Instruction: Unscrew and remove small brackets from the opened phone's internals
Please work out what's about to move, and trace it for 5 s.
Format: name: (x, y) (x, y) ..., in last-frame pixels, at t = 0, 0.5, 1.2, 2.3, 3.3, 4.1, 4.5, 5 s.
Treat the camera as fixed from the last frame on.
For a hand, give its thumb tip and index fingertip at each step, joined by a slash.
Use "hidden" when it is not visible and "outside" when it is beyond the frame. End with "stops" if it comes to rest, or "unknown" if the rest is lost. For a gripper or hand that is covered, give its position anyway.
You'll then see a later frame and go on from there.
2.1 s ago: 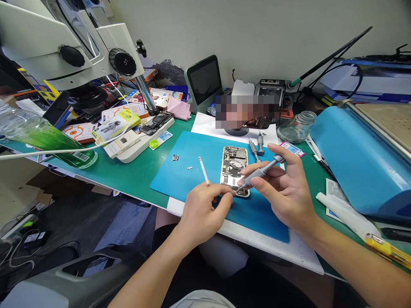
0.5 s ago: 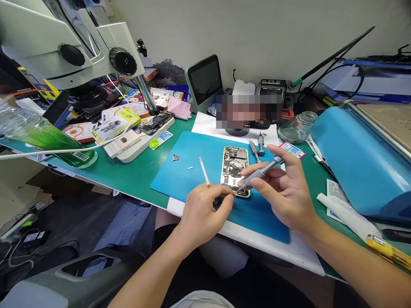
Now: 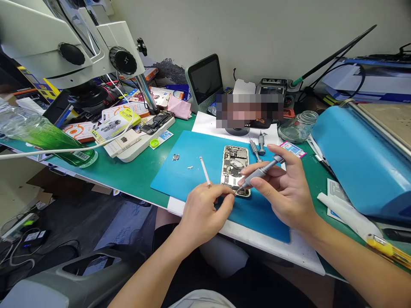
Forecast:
gray precision screwdriver: (260, 173) (259, 173) (264, 171) (264, 166) (250, 175) (242, 173) (239, 179) (243, 177)
white cigarette with gold filter: (205, 171) (205, 171) (203, 172) (222, 186) (224, 186) (219, 181) stops
left hand: (229, 194)/(236, 198) (231, 194)/(236, 198) (228, 194)/(233, 197) (238, 216)/(249, 199) (235, 213)/(247, 206) (231, 212)/(249, 199) stops
right hand: (253, 176)/(264, 148) (253, 177)/(263, 148) (255, 174)/(268, 147) (255, 171)/(266, 145) (245, 181)/(250, 156) (247, 177)/(236, 154) (244, 181)/(232, 165) (247, 180)/(237, 161)

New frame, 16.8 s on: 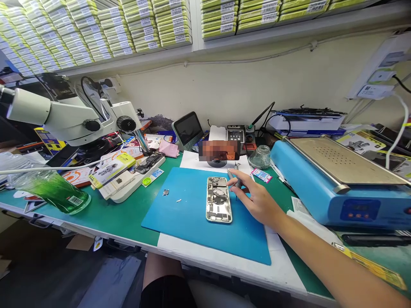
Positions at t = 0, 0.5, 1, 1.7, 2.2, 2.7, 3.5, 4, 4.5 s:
gray precision screwdriver: (238, 183) (238, 184) (239, 181) (242, 179) (240, 180) (241, 182) (245, 193) stops
white cigarette with gold filter: hidden hidden hidden (207, 187) (209, 186) (205, 188) hidden hidden (191, 205)
right hand: (234, 186)/(227, 170) (234, 186)/(228, 171) (235, 187)/(231, 167) (235, 188)/(236, 167) (234, 187)/(234, 166) (234, 190)/(236, 166) (240, 197)/(245, 181) unknown

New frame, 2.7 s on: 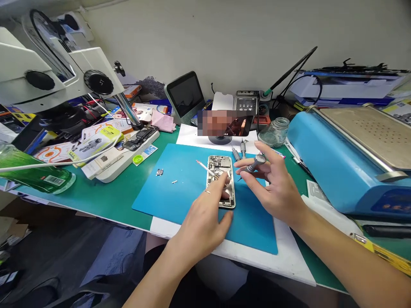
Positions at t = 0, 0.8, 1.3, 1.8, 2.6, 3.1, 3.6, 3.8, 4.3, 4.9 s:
gray precision screwdriver: (254, 164) (258, 177) (259, 177) (260, 178) (255, 177) stops
white cigarette with gold filter: (207, 169) hidden hidden (189, 187) (215, 179) (215, 177) (216, 178) (216, 178) (214, 178) (213, 177)
right hand: (243, 173)/(250, 143) (249, 181)/(259, 163) unknown

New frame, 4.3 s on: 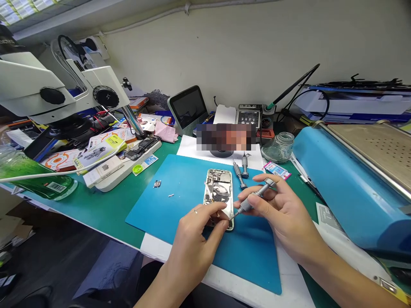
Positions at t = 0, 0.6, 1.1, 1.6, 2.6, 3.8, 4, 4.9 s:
white cigarette with gold filter: (210, 195) (208, 194) (209, 194) (208, 195) (208, 195) (209, 204) stops
left hand: (223, 219)/(232, 208) (222, 220)/(230, 205) (224, 221)/(230, 205) (223, 220)/(230, 205) (222, 221)/(229, 206) (227, 244)/(230, 215) (223, 238)/(230, 216) (221, 228)/(232, 217)
right hand: (249, 190)/(254, 181) (250, 190)/(255, 181) (249, 190)/(253, 181) (247, 191)/(253, 180) (247, 197)/(254, 182) (247, 206)/(252, 175) (244, 207)/(247, 178) (241, 213)/(240, 183)

